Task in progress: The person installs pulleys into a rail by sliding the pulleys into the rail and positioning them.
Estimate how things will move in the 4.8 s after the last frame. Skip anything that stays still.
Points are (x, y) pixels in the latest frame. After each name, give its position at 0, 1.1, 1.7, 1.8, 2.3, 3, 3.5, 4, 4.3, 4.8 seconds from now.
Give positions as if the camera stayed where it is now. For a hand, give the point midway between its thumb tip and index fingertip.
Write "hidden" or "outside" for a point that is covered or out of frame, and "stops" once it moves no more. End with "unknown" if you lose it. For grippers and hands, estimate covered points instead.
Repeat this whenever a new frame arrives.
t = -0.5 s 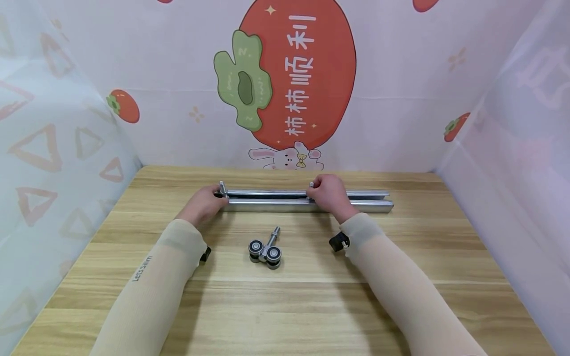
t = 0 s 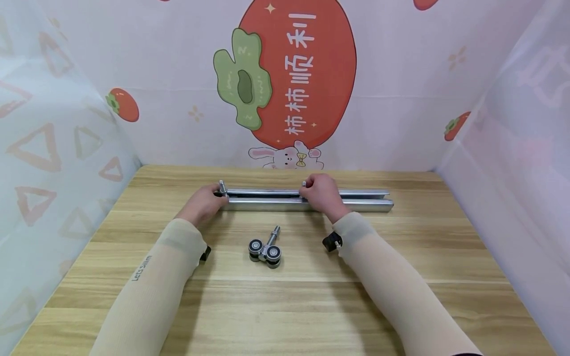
metal four-wheel pulley with bolt: (266, 249) (266, 249) (266, 249) (266, 249) (266, 249) (264, 250) (268, 245) (275, 234) (275, 235) (289, 231)
right hand: (299, 192) (300, 180) (282, 217) (280, 219) (274, 223) (263, 231) (264, 222) (269, 220) (270, 222) (285, 219)

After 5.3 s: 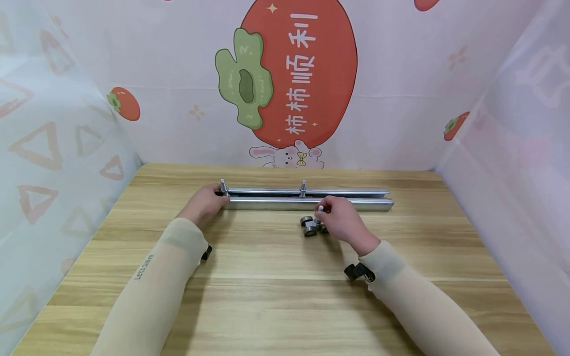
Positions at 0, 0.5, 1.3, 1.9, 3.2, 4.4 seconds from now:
metal four-wheel pulley with bolt: (314, 223) (345, 219) (394, 213) (428, 211) (405, 201) (399, 199)
right hand: (311, 212) (344, 208) (396, 201) (434, 197) (409, 188) (399, 187)

